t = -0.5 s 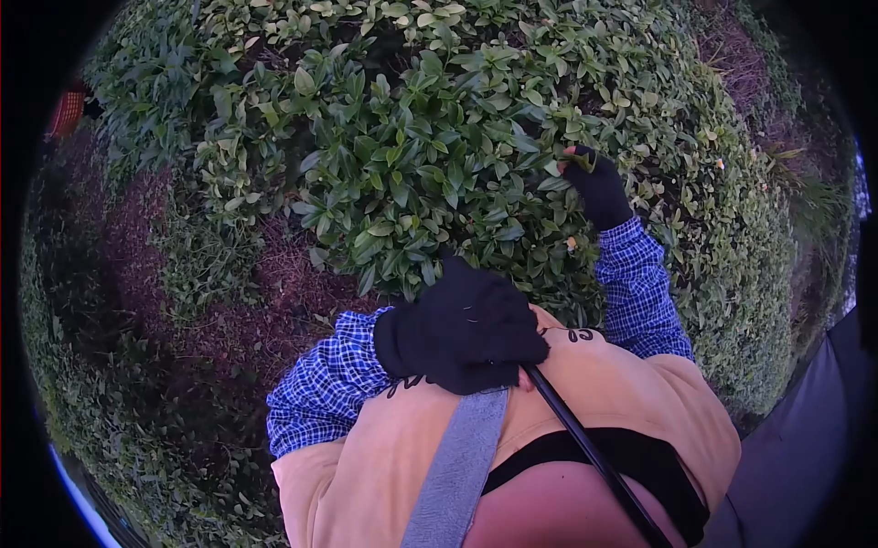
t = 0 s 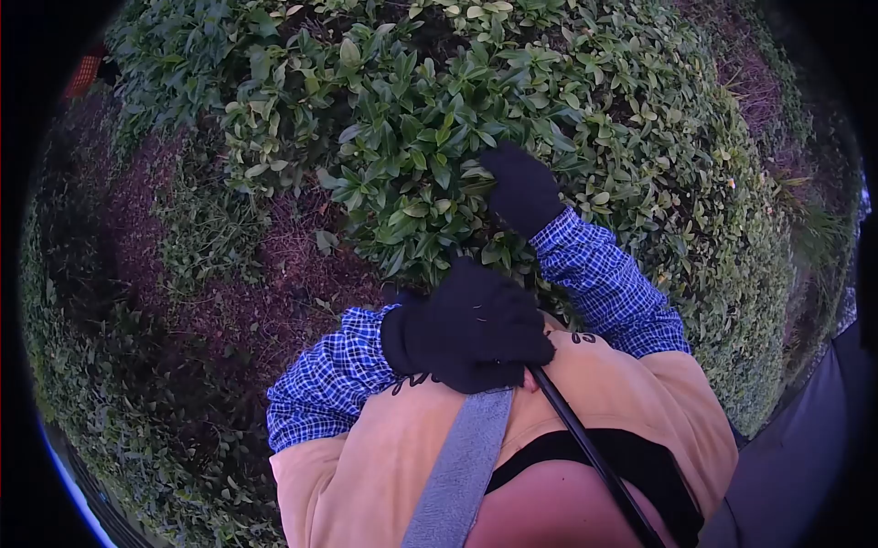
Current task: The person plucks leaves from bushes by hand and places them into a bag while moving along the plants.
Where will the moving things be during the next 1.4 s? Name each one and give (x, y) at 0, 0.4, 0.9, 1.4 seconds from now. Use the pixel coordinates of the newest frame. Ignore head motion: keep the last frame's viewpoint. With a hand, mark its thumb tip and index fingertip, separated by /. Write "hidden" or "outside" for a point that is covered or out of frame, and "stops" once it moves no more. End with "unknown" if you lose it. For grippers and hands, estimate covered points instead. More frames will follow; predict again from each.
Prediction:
umbrella with black shaft: (594, 456) (562, 477) (538, 493) (533, 497)
bunch of green tea leaves: (476, 173) (568, 181) (494, 149) (540, 161)
left hand: (527, 380)/(543, 355) (502, 400)/(512, 378) (477, 417)/(488, 396) (469, 421)/(478, 400)
right hand: (490, 180)/(484, 153) (541, 190)/(539, 172) (497, 163)/(506, 132) (520, 177)/(514, 161)

